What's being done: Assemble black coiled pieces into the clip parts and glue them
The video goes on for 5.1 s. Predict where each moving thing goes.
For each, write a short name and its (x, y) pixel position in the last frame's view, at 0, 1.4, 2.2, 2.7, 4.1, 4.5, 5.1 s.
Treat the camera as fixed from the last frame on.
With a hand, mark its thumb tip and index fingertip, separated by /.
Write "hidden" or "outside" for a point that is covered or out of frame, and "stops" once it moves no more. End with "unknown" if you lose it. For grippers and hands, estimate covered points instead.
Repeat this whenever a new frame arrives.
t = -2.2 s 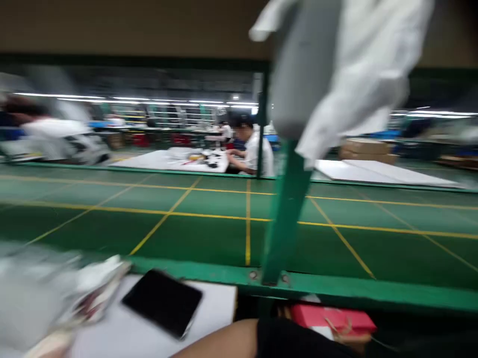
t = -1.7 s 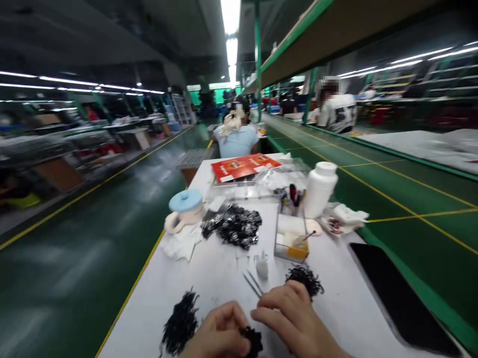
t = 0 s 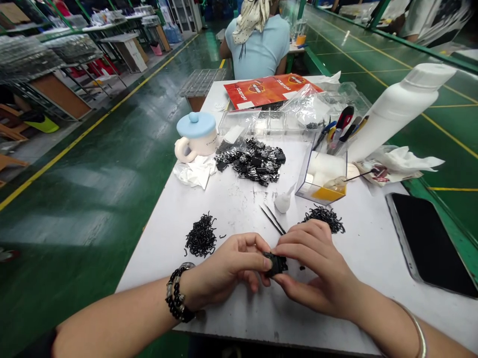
black and silver clip part: (276, 264) (275, 261) (277, 262) (295, 269) hidden hidden hidden
left hand: (276, 266)/(270, 257) (276, 263)/(269, 255) (278, 267)/(272, 255) (290, 274)/(291, 259) unknown
right hand: (276, 270)/(276, 257) (279, 268)/(275, 251) (281, 271)/(278, 253) (300, 286)/(297, 254) unknown

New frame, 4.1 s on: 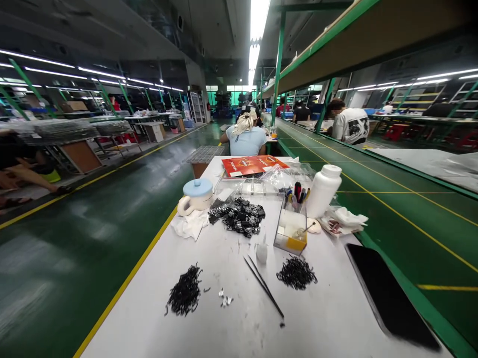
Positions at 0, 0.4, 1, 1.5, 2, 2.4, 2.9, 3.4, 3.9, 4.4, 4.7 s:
black and silver clip part: hidden hidden hidden hidden hidden hidden hidden (247, 216) (258, 280) (266, 298) (269, 292)

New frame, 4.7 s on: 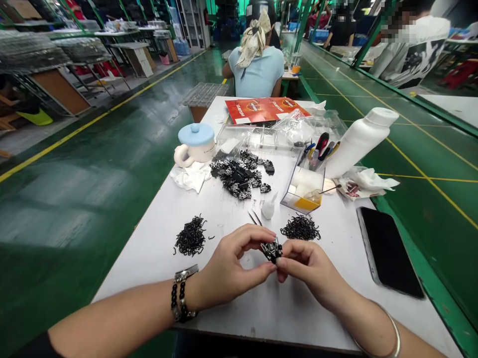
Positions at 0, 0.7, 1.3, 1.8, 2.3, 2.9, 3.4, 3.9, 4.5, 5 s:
black and silver clip part: (272, 250) (271, 255) (275, 258) (272, 274) (272, 267) (270, 259) stops
small translucent glue bottle: (268, 208) (268, 208) (268, 208) (268, 208) (270, 211) (341, 232) hidden hidden (338, 258) (336, 258)
left hand: (272, 268)/(276, 243) (273, 275)/(272, 244) (274, 276)/(273, 250) (277, 297)/(284, 260) (277, 286)/(275, 256) (274, 273)/(271, 250) stops
right hand: (276, 261)/(282, 268) (286, 246)/(280, 251) (278, 249)/(279, 254) (272, 259)/(276, 253) (267, 213)/(276, 212) (337, 228)/(335, 229) unknown

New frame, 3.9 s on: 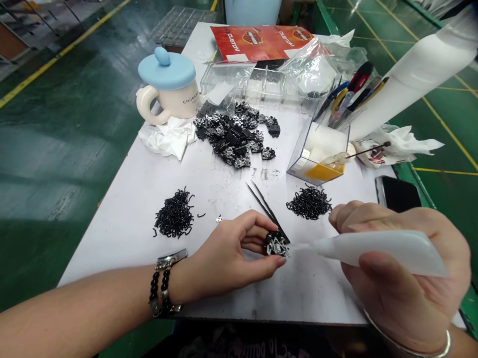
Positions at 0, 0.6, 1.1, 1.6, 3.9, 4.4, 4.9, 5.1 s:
black and silver clip part: (277, 245) (277, 245) (276, 245) (277, 246) hidden hidden (272, 263) (281, 255)
small translucent glue bottle: hidden (383, 249) (376, 247) hidden (283, 174) stops

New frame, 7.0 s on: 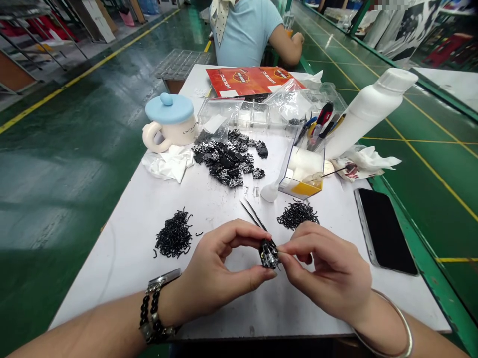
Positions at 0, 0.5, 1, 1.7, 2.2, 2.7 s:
black and silver clip part: (269, 254) (268, 254) (270, 256) (271, 255) (269, 253) (263, 243)
left hand: (270, 275)/(269, 239) (270, 274)/(268, 239) (272, 274)/(274, 243) (273, 277)/(274, 245) (271, 275)/(265, 245) (267, 263)/(267, 235)
right hand: (284, 253)/(280, 255) (284, 255)/(279, 256) (283, 260)/(281, 263) (276, 255)/(278, 257) (274, 258)/(278, 254) (285, 258)/(271, 253)

